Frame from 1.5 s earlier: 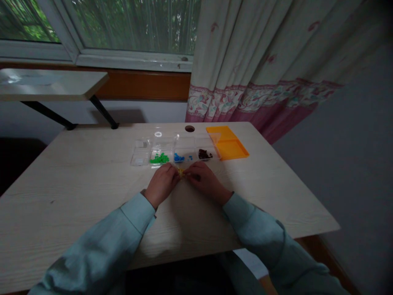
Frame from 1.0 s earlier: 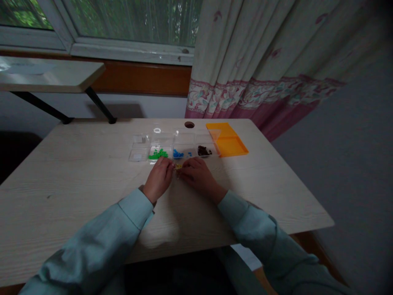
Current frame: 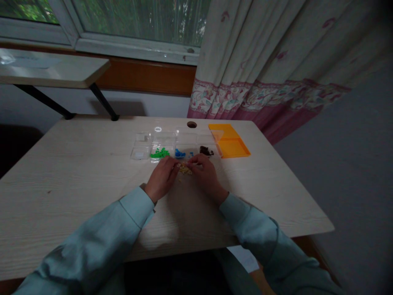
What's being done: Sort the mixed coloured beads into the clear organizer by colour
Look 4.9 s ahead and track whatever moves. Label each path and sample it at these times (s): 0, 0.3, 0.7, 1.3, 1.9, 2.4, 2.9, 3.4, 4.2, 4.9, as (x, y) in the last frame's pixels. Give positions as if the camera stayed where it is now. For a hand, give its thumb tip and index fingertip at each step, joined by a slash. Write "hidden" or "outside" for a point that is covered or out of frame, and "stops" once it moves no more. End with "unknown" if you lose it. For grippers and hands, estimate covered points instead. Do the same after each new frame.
left hand: (179, 166)/(181, 167) (186, 170)/(184, 171) (148, 148)/(147, 150) (139, 150)/(138, 151) (139, 147)/(139, 148) (171, 168)/(171, 168) (173, 169)/(173, 171) (174, 169)/(178, 166) (172, 168)/(172, 170) (169, 164)/(170, 165)
right hand: (187, 163)/(189, 165) (186, 164)/(188, 168) (191, 163)/(188, 167) (192, 162)/(190, 166) (191, 165)/(189, 165) (188, 167)/(186, 166) (187, 167)/(185, 167) (182, 169)/(180, 168) (192, 168)/(189, 167) (191, 168)/(190, 169)

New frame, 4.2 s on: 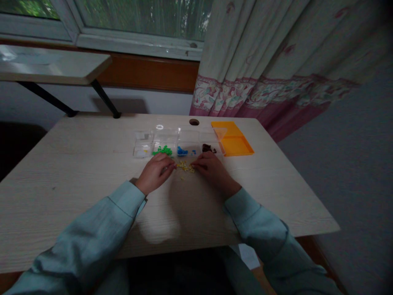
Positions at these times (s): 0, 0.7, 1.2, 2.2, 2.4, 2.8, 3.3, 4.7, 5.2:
left hand: (174, 166)/(174, 168) (171, 162)/(172, 162) (140, 144)/(137, 148) (182, 171)/(182, 167) (181, 171)/(180, 168) (181, 169)/(179, 173) (177, 165)/(174, 174) (178, 165)/(176, 173) (174, 162)/(174, 169)
right hand: (194, 166)/(191, 165) (193, 166)/(192, 166) (194, 164)/(191, 165) (187, 168)/(186, 169) (186, 169)/(184, 170) (185, 170)/(184, 171) (189, 168)/(189, 168) (188, 169)/(187, 168) (192, 163)/(189, 163)

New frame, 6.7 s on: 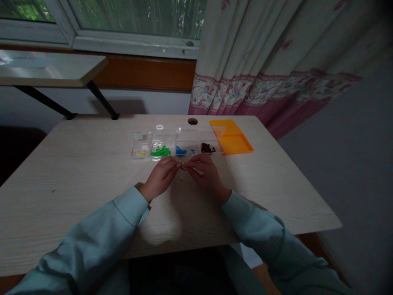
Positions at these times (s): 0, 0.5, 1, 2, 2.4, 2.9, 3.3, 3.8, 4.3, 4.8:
left hand: (179, 166)/(180, 173) (178, 164)/(180, 165) (154, 152)/(155, 151) (150, 152)/(154, 149) (183, 169)/(182, 162) (182, 166)/(177, 167) (171, 159)/(169, 167) (167, 155)/(165, 165) stops
right hand: (186, 167)/(183, 167) (189, 166)/(181, 162) (188, 163)/(185, 161) (191, 159)/(189, 161) (186, 161)/(187, 165) (184, 162)/(184, 171) (187, 162)/(183, 162) (184, 170)/(184, 168) stops

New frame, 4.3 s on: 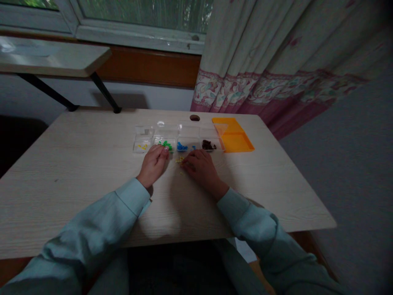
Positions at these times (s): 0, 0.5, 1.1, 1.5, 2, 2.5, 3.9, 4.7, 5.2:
left hand: (167, 149)/(166, 160) (168, 149)/(166, 160) (154, 143)/(153, 151) (138, 138)/(139, 140) (180, 159)/(181, 163) (179, 157)/(179, 170) (142, 141)/(142, 141) (178, 160)/(177, 157) (184, 166)/(179, 164)
right hand: (183, 166)/(185, 163) (183, 165)/(183, 163) (192, 158)/(190, 158) (192, 157)/(191, 158) (187, 158)/(186, 159) (186, 160)/(183, 161) (179, 164)/(183, 162) (186, 155)/(188, 159) (183, 162)/(184, 167)

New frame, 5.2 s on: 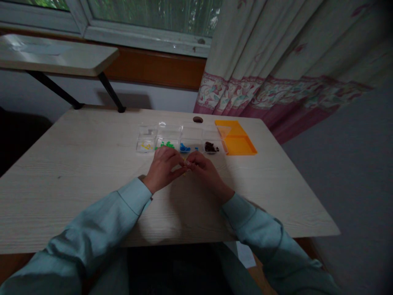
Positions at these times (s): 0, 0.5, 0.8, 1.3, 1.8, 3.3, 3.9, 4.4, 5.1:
left hand: (187, 167)/(181, 165) (183, 166)/(182, 165) (169, 152)/(169, 156) (144, 138)/(145, 142) (143, 137)/(144, 141) (173, 155)/(175, 155) (180, 160)/(180, 163) (144, 137)/(146, 137) (142, 135)/(143, 136)
right hand: (186, 163)/(187, 168) (189, 162)/(185, 168) (194, 155)/(190, 156) (186, 163)/(186, 159) (187, 161)/(187, 158) (187, 159)/(185, 159) (185, 164)/(181, 162) (184, 163)/(182, 161) (186, 163)/(184, 160)

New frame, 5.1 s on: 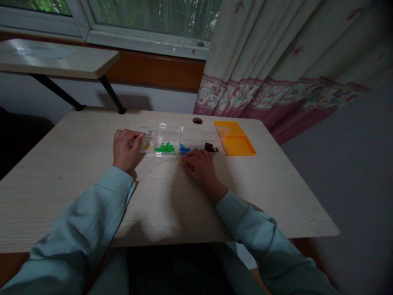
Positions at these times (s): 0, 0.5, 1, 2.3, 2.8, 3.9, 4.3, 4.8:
small yellow beads: (181, 161) (181, 161) (181, 161) (181, 161) (184, 162) (147, 147) stops
left hand: (142, 135)/(143, 137) (140, 134)/(140, 139) (139, 135)/(141, 134) (177, 158)/(180, 158) (181, 160)/(183, 166) (146, 141)/(147, 139) (141, 142)/(144, 139) (141, 141)/(143, 138)
right hand: (185, 163)/(184, 161) (187, 162)/(185, 158) (185, 162)/(184, 161) (190, 157)/(188, 157) (186, 161)/(183, 157) stops

